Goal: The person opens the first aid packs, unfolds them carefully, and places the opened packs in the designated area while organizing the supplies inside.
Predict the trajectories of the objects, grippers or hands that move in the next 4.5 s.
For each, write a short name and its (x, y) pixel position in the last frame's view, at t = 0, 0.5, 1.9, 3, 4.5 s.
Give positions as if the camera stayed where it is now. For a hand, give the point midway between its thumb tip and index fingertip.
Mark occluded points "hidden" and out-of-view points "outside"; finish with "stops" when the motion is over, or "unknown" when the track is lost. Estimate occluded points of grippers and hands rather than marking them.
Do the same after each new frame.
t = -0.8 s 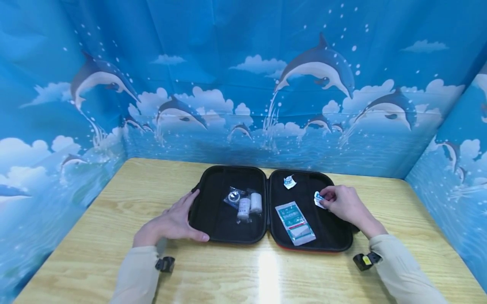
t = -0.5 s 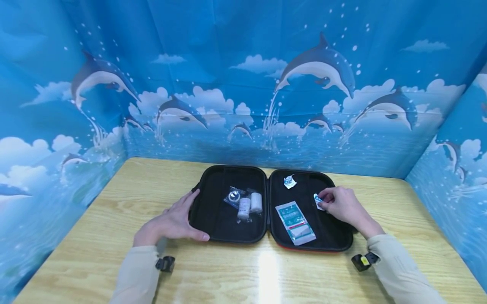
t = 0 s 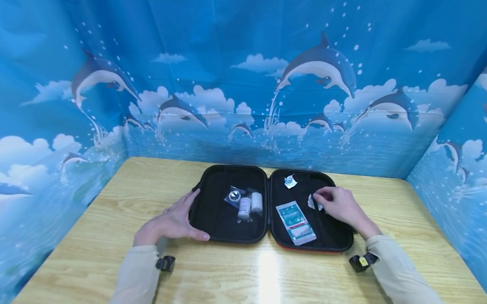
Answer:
small blue and white wipe packet: (314, 203) (305, 203) (301, 209) stops
small blue and white wipe packet: (290, 182) (290, 182) (290, 182) (289, 181) (301, 183)
right hand: (314, 195) (312, 184) (307, 184) (290, 177) (303, 180)

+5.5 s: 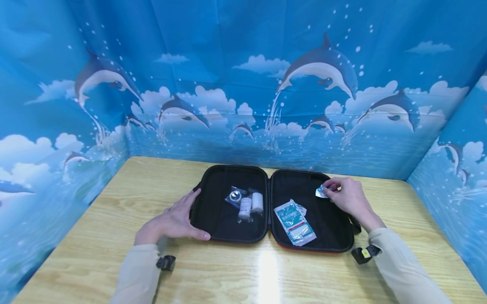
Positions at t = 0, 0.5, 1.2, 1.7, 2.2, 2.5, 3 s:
small blue and white wipe packet: (321, 192) (320, 197) (314, 200) (308, 198) (303, 198) (298, 199) (300, 199)
right hand: (323, 188) (320, 193) (317, 196) (314, 185) (313, 180) stops

